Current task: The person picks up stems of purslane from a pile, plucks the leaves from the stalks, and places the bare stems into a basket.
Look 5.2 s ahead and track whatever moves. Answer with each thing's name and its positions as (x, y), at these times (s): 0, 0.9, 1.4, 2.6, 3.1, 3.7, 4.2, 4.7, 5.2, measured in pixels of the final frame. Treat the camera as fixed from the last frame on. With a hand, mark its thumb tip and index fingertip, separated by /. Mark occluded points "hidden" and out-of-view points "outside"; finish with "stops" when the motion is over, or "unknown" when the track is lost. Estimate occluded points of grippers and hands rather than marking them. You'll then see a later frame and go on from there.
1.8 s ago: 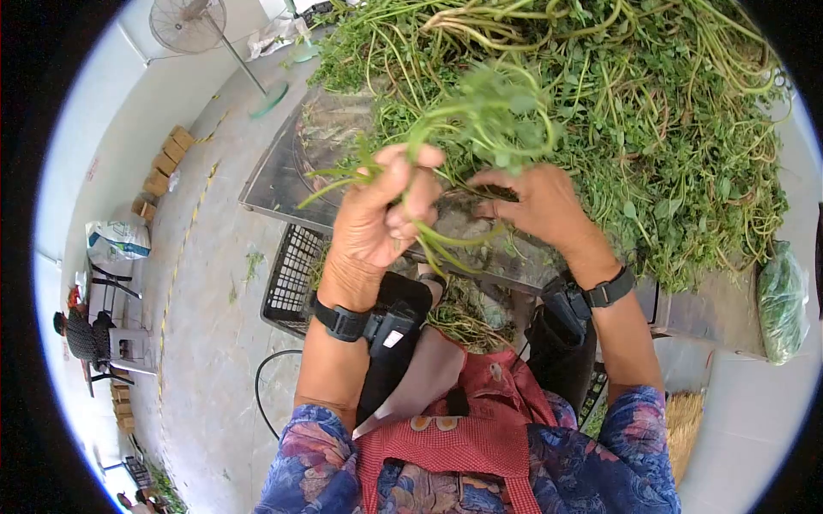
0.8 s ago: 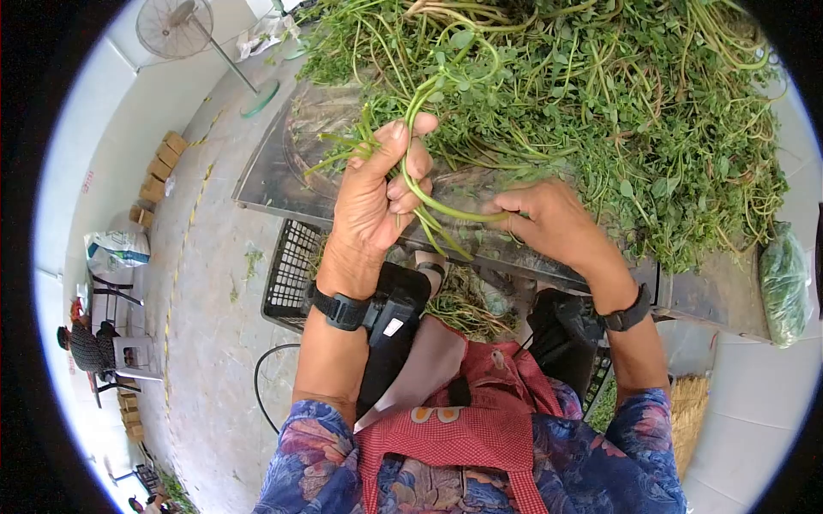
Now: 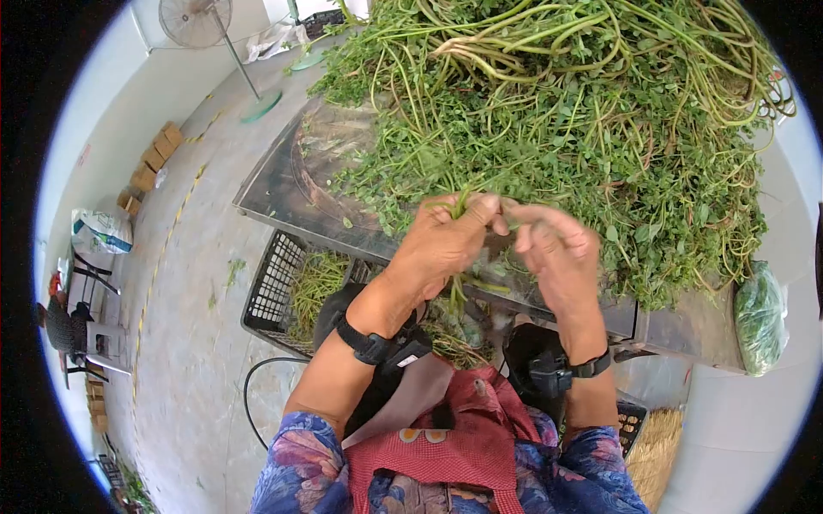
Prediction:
bunch of green purslane stems: (460, 225) (461, 237) (458, 238) (477, 246) (486, 253) (485, 245) (499, 272) (507, 279) (454, 255)
handful of leafy purslane sprigs: hidden hidden hidden hidden hidden hidden hidden (583, 281) (587, 260)
left hand: (489, 200)/(505, 208) (501, 218)/(513, 225) (497, 216)/(511, 224) (521, 249)/(525, 258) (521, 255)/(519, 265) (515, 253)/(509, 278) (531, 291)/(526, 302) (526, 293)/(528, 301) (480, 202)/(486, 234)
right hand: (535, 226)/(517, 207) (528, 221)/(504, 234) (538, 225)/(512, 230) (571, 215)/(521, 220) (523, 245)/(518, 243) (608, 228)/(569, 219) (535, 292)/(530, 288) (580, 277)/(575, 271) (600, 235)/(605, 246)

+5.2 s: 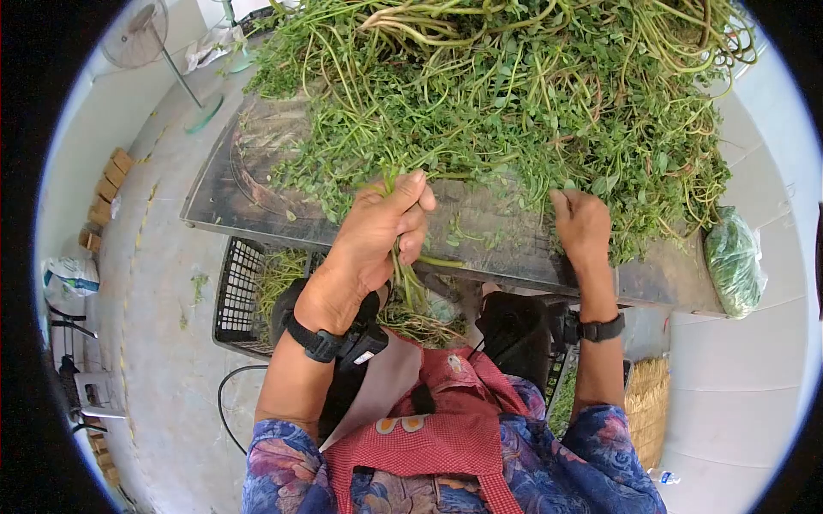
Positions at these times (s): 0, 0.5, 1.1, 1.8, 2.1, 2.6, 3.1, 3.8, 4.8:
bunch of green purslane stems: (399, 231) (384, 228) (394, 229) (362, 217) (374, 217) (349, 214) (344, 177) (410, 180) (389, 188)
handful of leafy purslane sprigs: (543, 219) (544, 200) (563, 218) (539, 206) (574, 233) (529, 202) (566, 215) hidden hidden
left hand: (418, 172)/(429, 204) (420, 179)/(388, 207) (421, 174)/(428, 209) (380, 152)/(392, 186) (388, 152)/(400, 186) (362, 146)/(378, 178) (360, 165)/(361, 186) (443, 190)/(424, 187) (402, 132)/(412, 145)
right hand: (555, 192)/(562, 203) (530, 195)/(528, 195) (575, 187)/(562, 194) (540, 215)/(536, 221) (563, 236)/(562, 239) (511, 212)/(515, 194) (557, 232)/(553, 220) (597, 297)/(594, 275) (435, 159)/(433, 180)

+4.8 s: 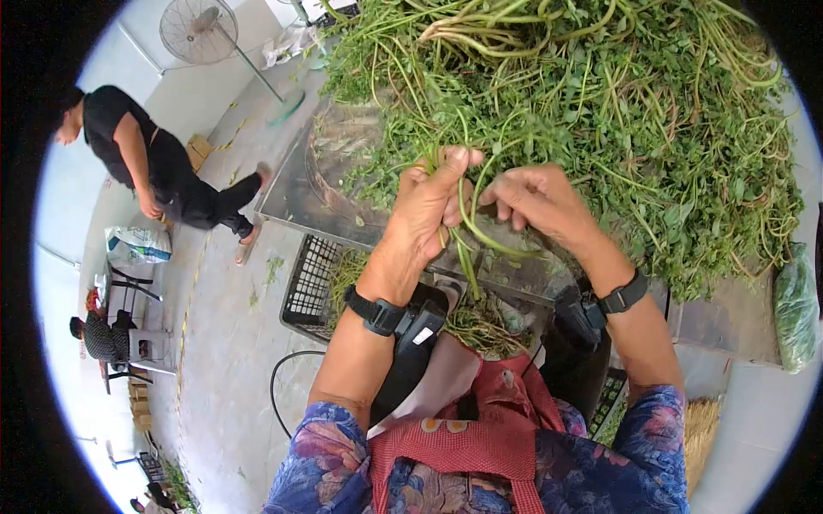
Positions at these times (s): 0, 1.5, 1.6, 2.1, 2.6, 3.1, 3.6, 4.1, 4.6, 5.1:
bunch of green purslane stems: (450, 206) (464, 203) (455, 200) (426, 206) (436, 207) (448, 219) (440, 216) (442, 214) (458, 212) (458, 214)
handful of leafy purslane sprigs: hidden hidden hidden (545, 171) hidden hidden hidden hidden hidden (556, 226)
left hand: (463, 150)/(476, 163) (496, 207)/(498, 206) (492, 201)/(493, 202) (460, 180)/(459, 193) (463, 186)/(468, 190) (489, 215)/(492, 221) (480, 209)/(486, 215) (484, 212)/(491, 217) (490, 219)/(495, 222) (493, 215)/(498, 215)
right hand: (496, 180)/(495, 200) (507, 196)/(504, 196) (510, 189)/(506, 191) (581, 121)/(561, 131) (508, 200)/(504, 190) (511, 222)/(511, 209) (518, 213)/(518, 199) (510, 207)/(490, 195) (533, 211)/(526, 200) (549, 188)/(528, 184)

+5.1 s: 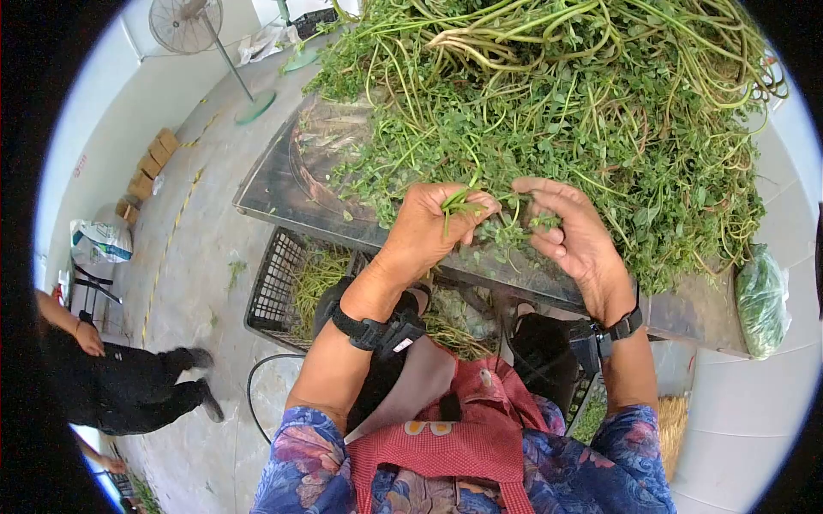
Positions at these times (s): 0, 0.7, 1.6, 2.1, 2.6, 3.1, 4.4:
bunch of green purslane stems: (457, 208) (432, 201) (450, 215) (445, 214) (445, 212) (468, 226) (454, 217)
handful of leafy purslane sprigs: (545, 221) (602, 188) (595, 156) (595, 178) (593, 199) hidden (549, 237)
left hand: (493, 209)/(493, 210) (469, 192)/(472, 205) (482, 210)/(491, 224) (479, 207)/(487, 225) (483, 207)/(490, 218) (495, 223)/(499, 224) (485, 215)/(490, 233)
right hand: (541, 187)/(520, 184) (600, 162)/(593, 163) (561, 159)/(550, 155) (536, 194)/(532, 186) (589, 141)/(582, 178) (509, 196)/(507, 218) (546, 187)/(529, 197)

